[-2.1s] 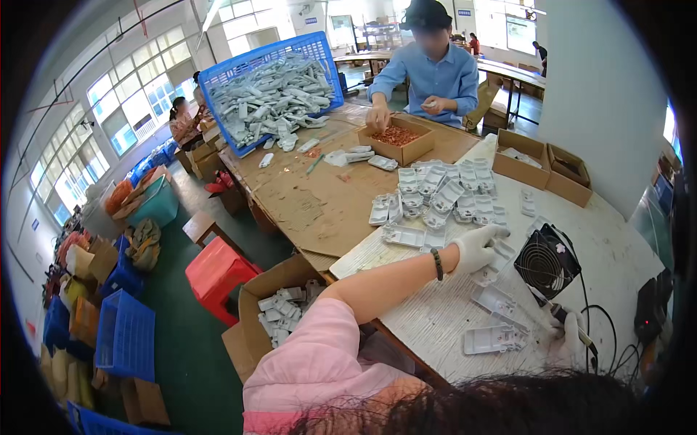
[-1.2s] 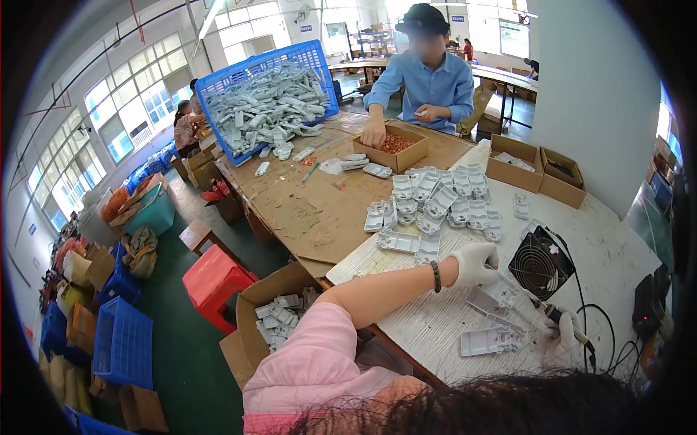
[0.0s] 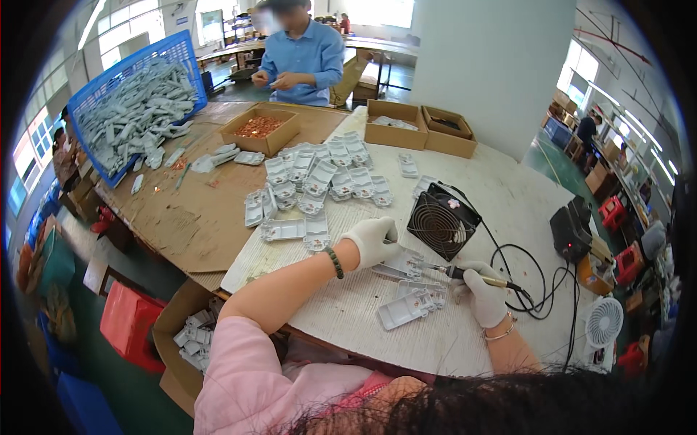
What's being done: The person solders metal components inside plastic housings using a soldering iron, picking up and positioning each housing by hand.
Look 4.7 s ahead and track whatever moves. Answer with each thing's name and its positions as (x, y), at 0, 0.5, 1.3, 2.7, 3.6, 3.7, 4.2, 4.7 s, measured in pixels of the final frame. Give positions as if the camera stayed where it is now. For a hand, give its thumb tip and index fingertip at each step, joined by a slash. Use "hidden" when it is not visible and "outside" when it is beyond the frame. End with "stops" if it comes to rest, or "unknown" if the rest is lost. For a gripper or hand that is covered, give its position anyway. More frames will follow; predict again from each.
soldering iron: (468, 276) (471, 273) (470, 274) (467, 261) (470, 261) (469, 261) (470, 262) (479, 264)
white plastic housing: hidden hidden hidden hidden (346, 182) (348, 182) (354, 175) (392, 234)
left hand: (396, 247)/(388, 241) (397, 246)/(389, 240) (398, 247)/(389, 240) (358, 196)/(352, 181) (343, 186)/(338, 177) (346, 186)/(341, 176) (365, 187)/(355, 169) (382, 220)/(379, 210)
right hand: (468, 272)/(462, 269) (471, 270)/(463, 265) (471, 271)/(464, 267) (484, 260)/(473, 260) stops

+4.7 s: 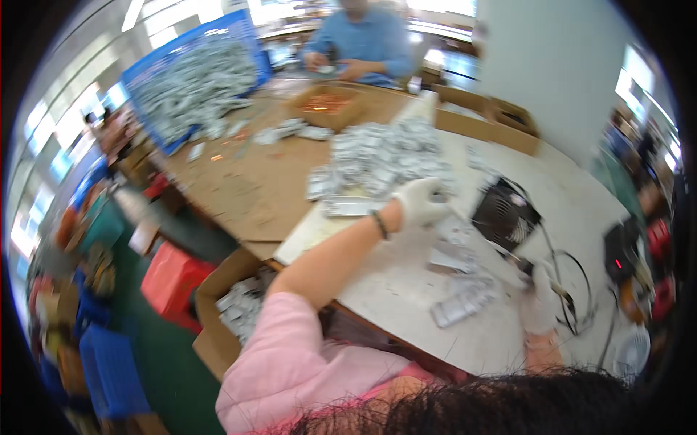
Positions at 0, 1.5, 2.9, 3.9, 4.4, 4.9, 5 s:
soldering iron: (530, 270) (519, 278) (542, 268) (538, 263) (537, 269) (530, 268) (531, 272)
white plastic housing: (451, 226) (459, 254) hidden hidden hidden hidden hidden
stack of white plastic housings: (462, 301) (462, 301) (468, 298) (455, 285) (285, 278) hidden hidden
left hand: (444, 211)/(441, 200) (452, 238)/(442, 230) (459, 306)/(484, 262) (434, 287)/(446, 263) (271, 285)/(280, 265) (304, 225)/(300, 201) (328, 208)/(319, 176)
right hand: (536, 267)/(526, 263) (519, 275)/(512, 270) (546, 266)/(537, 260) (541, 260)/(532, 252) (539, 264)/(529, 257) (535, 265)/(526, 260) (532, 266)/(522, 261)

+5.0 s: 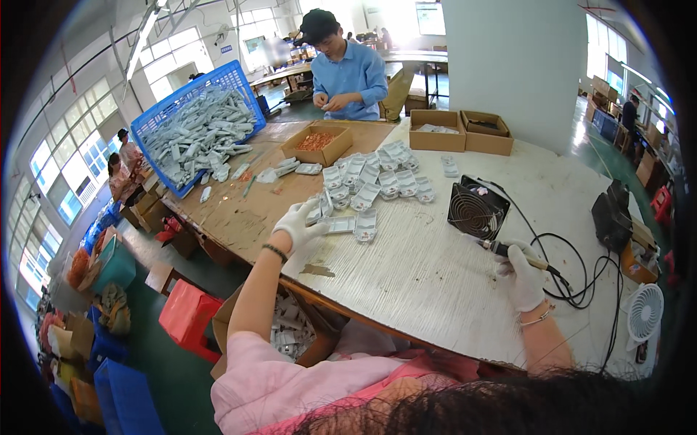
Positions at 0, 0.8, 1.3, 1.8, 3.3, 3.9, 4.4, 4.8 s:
soldering iron: (514, 254) (513, 255) (503, 251) (504, 251) (502, 256) (502, 261) (522, 257) (545, 247)
left hand: (325, 229)/(316, 203) (388, 220)/(384, 197) (375, 215)/(373, 196) (377, 215)/(374, 195) (383, 220)/(379, 198) (382, 220)/(377, 194) (403, 228)/(399, 202) (416, 217)/(416, 203)
right hand: (514, 248)/(504, 247) (506, 249)/(497, 246) (493, 246)/(486, 246) (494, 245)/(486, 246) (497, 248)/(488, 248) (496, 256)/(489, 253) (526, 252)/(517, 250) (551, 249)/(538, 250)

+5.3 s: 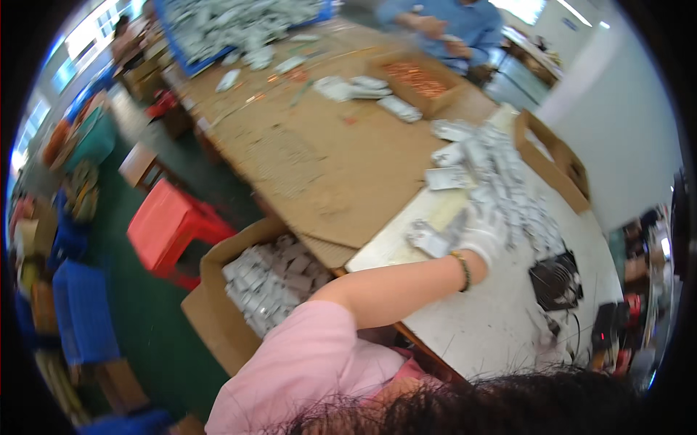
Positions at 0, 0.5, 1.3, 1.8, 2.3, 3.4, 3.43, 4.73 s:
white plastic housing: hidden hidden (542, 290) (546, 309) (548, 315) (548, 318) (548, 317) (551, 322)
left hand: (495, 241)/(502, 224) (484, 230)/(486, 200) (501, 275)/(513, 244) (492, 300)/(498, 289) (494, 304)/(499, 295) (495, 304)/(502, 296) (495, 304)/(502, 295) (502, 292)/(504, 284)
right hand: (560, 331)/(554, 324) (555, 325)/(550, 322) (551, 319)/(544, 313) (548, 323)/(541, 317) (542, 326)/(537, 318) (541, 327)/(535, 320) (542, 326)/(537, 320) (553, 324)/(547, 316)

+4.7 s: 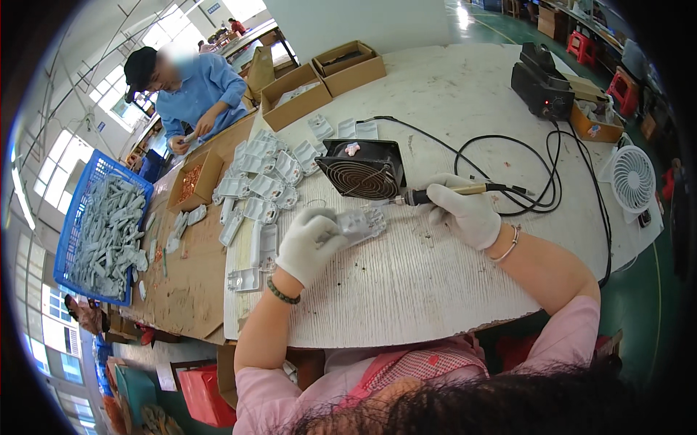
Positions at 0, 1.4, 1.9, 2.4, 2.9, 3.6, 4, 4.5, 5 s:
soldering iron: (439, 194) (431, 209) (438, 196) (436, 195) (436, 196) (441, 194) (443, 191) (438, 199) (435, 202)
white plastic housing: (360, 225) (365, 228) (374, 239) stops
white plastic housing: hidden hidden hidden hidden hidden (336, 218) (336, 218) (361, 221) (362, 224)
white plastic housing: (279, 191) (279, 191) (279, 191) (287, 199) (289, 196) (319, 207) (326, 202) (352, 208) (352, 208)
left hand: (341, 239)/(332, 233) (351, 254)/(343, 249) (319, 222)/(320, 211) (286, 217)/(285, 209) (290, 211)/(286, 206) (307, 223)/(302, 216) (317, 220)/(308, 215) (343, 249)/(334, 242) (344, 251)/(334, 244)
right hand: (433, 191)/(421, 193) (420, 213)/(411, 214) (430, 195)/(418, 198) (428, 192)/(418, 193) (427, 193)/(420, 193) (432, 189)/(421, 194) (435, 185)/(427, 189) (427, 197)/(417, 198) (424, 202)/(415, 203)

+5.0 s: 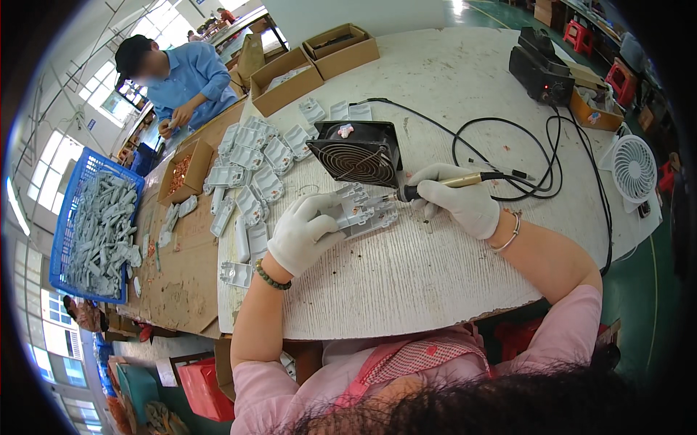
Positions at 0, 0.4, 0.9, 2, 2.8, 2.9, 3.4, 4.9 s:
soldering iron: (435, 187) (435, 190) (434, 192) (434, 191) (435, 190) (434, 192) (445, 176) (442, 178)
white plastic housing: (357, 210) (357, 212) (358, 212) (358, 214) (358, 214) (357, 213) (368, 222) (370, 266)
left hand: (339, 238)/(329, 232) (339, 238)/(330, 232) (339, 239)/(331, 232) (341, 239)/(332, 233) (342, 241)/(331, 235) (342, 240)/(331, 234) (345, 251)/(334, 242) (291, 201)/(283, 185)
right hand: (423, 187)/(414, 188) (423, 190)/(414, 191) (422, 194)/(412, 195) (421, 194)/(412, 193) (424, 191)/(414, 192) (423, 193)/(413, 194) (435, 173)/(424, 176) (438, 171)/(425, 173)

